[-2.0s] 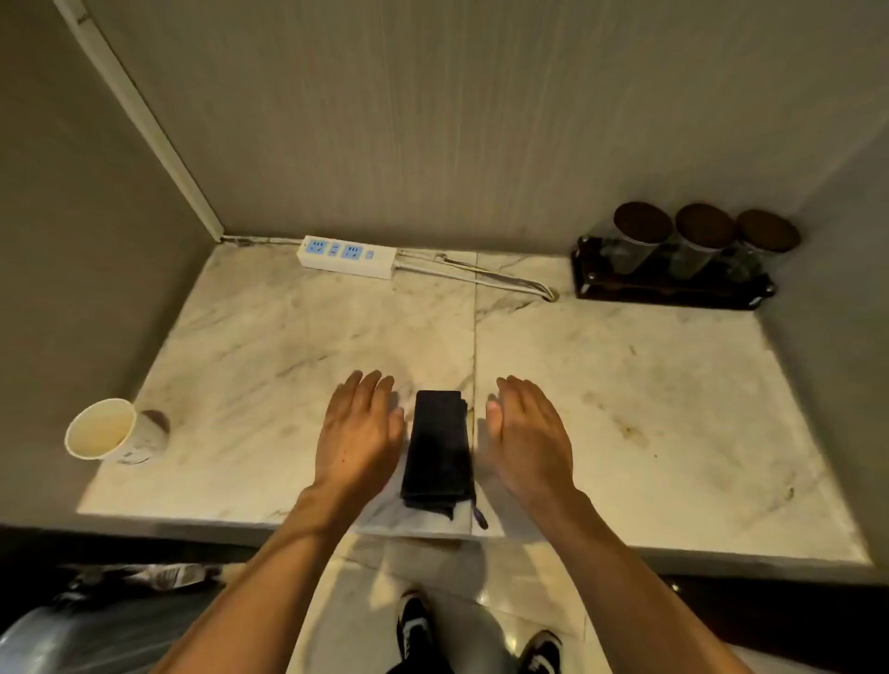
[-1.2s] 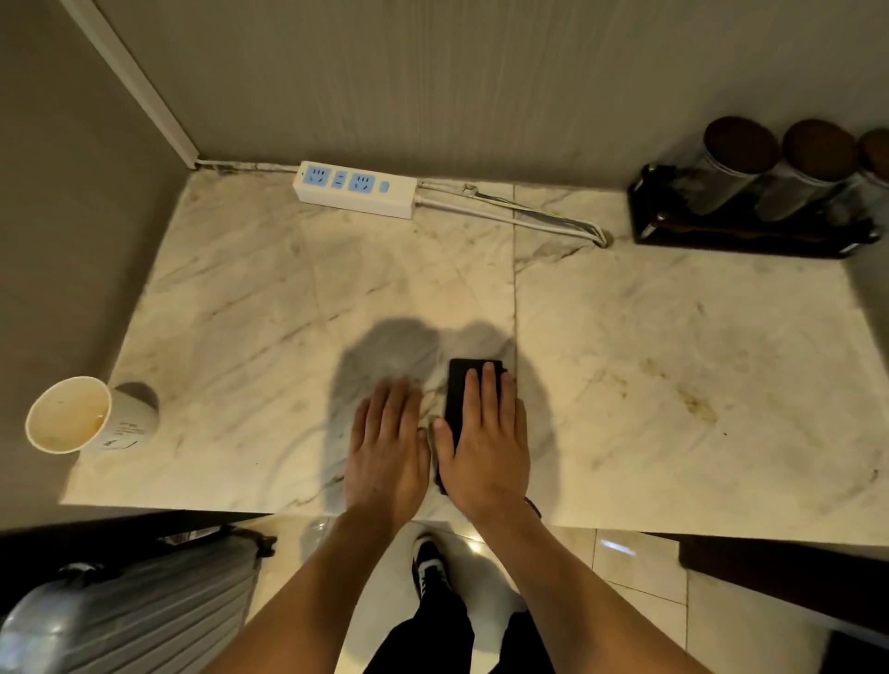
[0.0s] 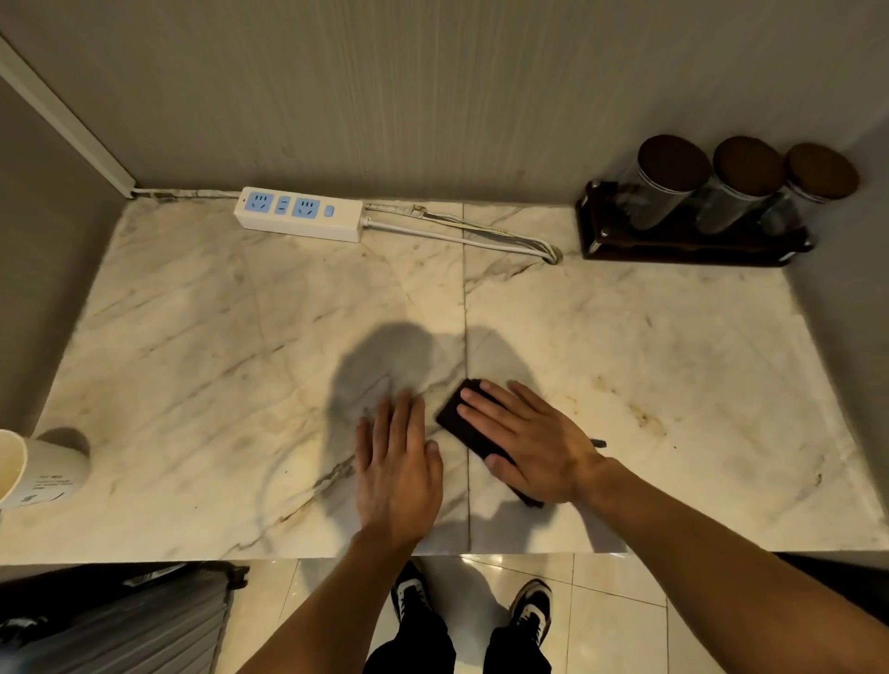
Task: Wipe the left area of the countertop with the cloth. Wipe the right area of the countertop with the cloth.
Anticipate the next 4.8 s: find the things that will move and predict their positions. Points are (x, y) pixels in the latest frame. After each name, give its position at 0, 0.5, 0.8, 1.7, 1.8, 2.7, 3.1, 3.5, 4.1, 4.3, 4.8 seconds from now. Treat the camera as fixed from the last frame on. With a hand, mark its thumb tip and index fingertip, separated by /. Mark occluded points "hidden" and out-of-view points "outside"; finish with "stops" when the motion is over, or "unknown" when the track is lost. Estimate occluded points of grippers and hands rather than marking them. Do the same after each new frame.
folded black cloth: (500, 441) (495, 359) (489, 326) (521, 349) (528, 367) (535, 477) (560, 499) (573, 468) (562, 374) (563, 354) (566, 312)
left hand: (428, 440)/(412, 400) (430, 438)/(416, 398) (432, 433)/(416, 398) (430, 442)/(417, 400) (430, 441)/(415, 400) (434, 437)/(418, 397) (479, 419)/(460, 384) (490, 416)/(461, 377) stops
right hand: (486, 450)/(466, 399) (479, 366)/(468, 320) (473, 329)/(472, 285) (501, 344)/(547, 313) (504, 359)/(551, 327) (507, 471)/(545, 430) (536, 501)/(546, 443) (551, 473)/(541, 416) (543, 381)/(538, 331) (543, 360)/(539, 312) (546, 308)/(564, 268)

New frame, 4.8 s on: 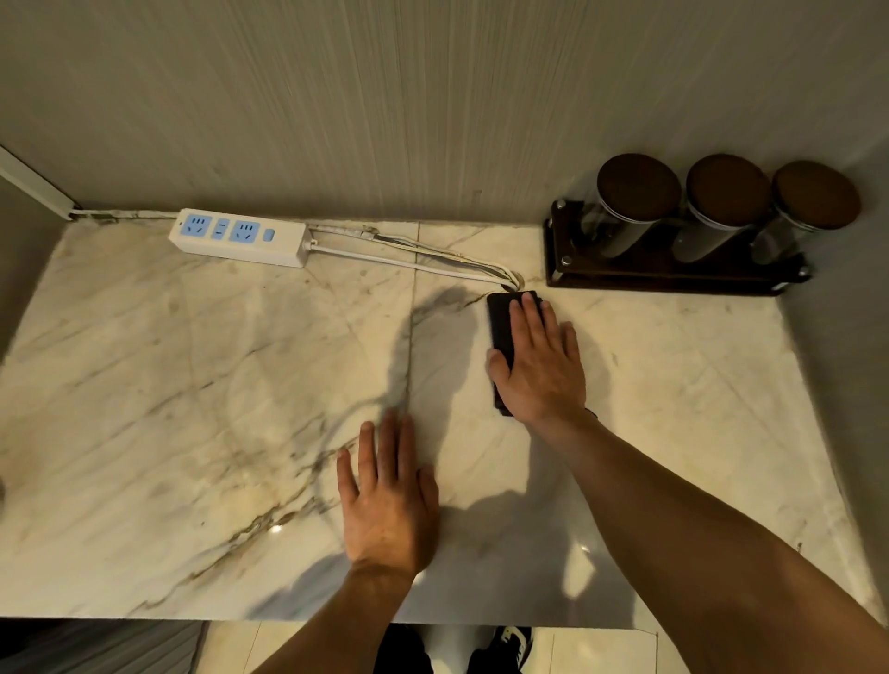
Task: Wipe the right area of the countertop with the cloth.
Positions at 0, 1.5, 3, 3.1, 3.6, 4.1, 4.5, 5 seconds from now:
folded black cloth: (515, 352) (552, 539) (578, 384) (576, 372) (578, 347) (588, 363) (601, 416) (628, 518)
left hand: (422, 467)/(401, 426) (431, 468)/(413, 422) (502, 460)/(477, 419) (501, 461)/(476, 420) (502, 458)/(472, 423) (501, 459)/(474, 420) stops
right hand: (497, 345)/(521, 299) (530, 536)/(565, 483) (558, 390)/(554, 334) (558, 376)/(556, 321) (562, 336)/(593, 297) (574, 354)/(616, 324) (591, 407)/(636, 378) (611, 504)/(658, 471)

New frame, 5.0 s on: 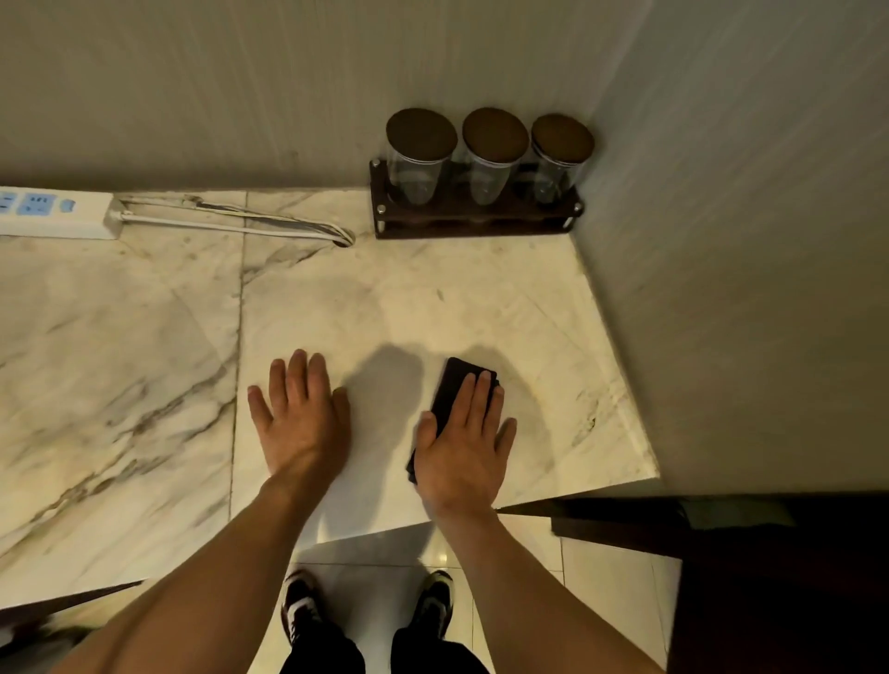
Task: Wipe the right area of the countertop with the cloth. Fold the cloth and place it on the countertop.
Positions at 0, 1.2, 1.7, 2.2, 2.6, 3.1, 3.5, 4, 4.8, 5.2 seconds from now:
folded black cloth: (451, 421) (495, 380) (484, 309) (492, 284) (503, 282) (518, 295) (532, 318) (561, 377) (611, 483) (608, 570)
left hand: (334, 389)/(311, 358) (413, 373)/(384, 344) (414, 373)/(385, 347) (413, 375)/(385, 349) (413, 376)/(385, 348) (413, 375)/(385, 347) (412, 374)/(385, 347) (411, 375)/(384, 345) (405, 411)/(383, 374) (468, 509)/(432, 445)
right hand: (433, 410)/(475, 378) (483, 394)/(460, 343) (469, 318)/(457, 270) (476, 277)/(490, 239) (489, 272)/(520, 244) (506, 286)/(544, 265) (522, 309)/(562, 288) (547, 365)/(594, 343) (608, 481)/(639, 457) (637, 564)/(603, 540)

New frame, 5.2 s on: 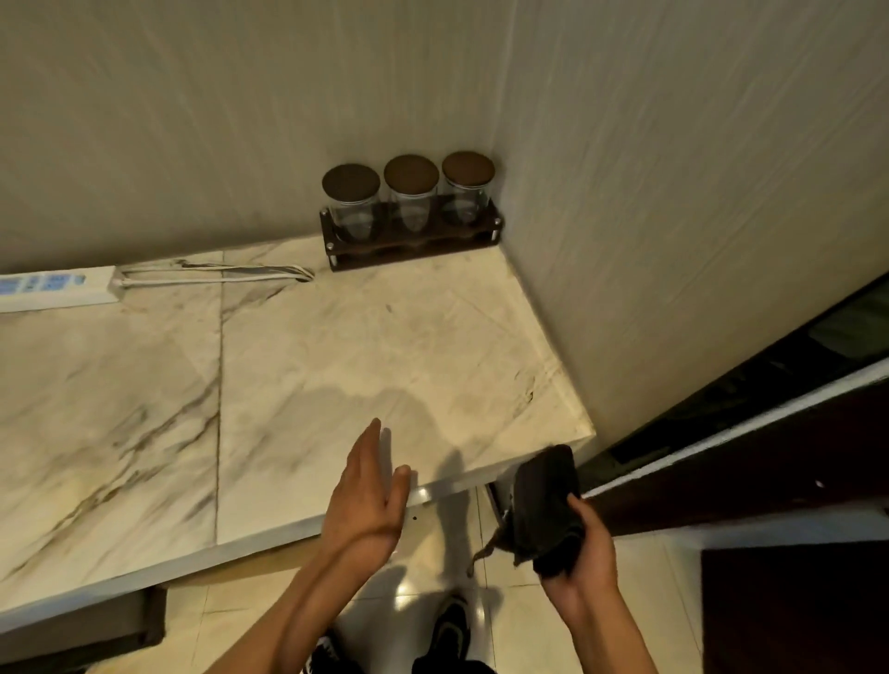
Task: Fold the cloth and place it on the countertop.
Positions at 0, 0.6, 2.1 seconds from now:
folded black cloth: (543, 510) (447, 542) (153, 492)
left hand: (406, 463)/(376, 419) (408, 456)/(415, 478) (131, 543)/(117, 575)
right hand: (563, 498)/(539, 487) (478, 479)/(411, 513) (163, 439)/(175, 419)

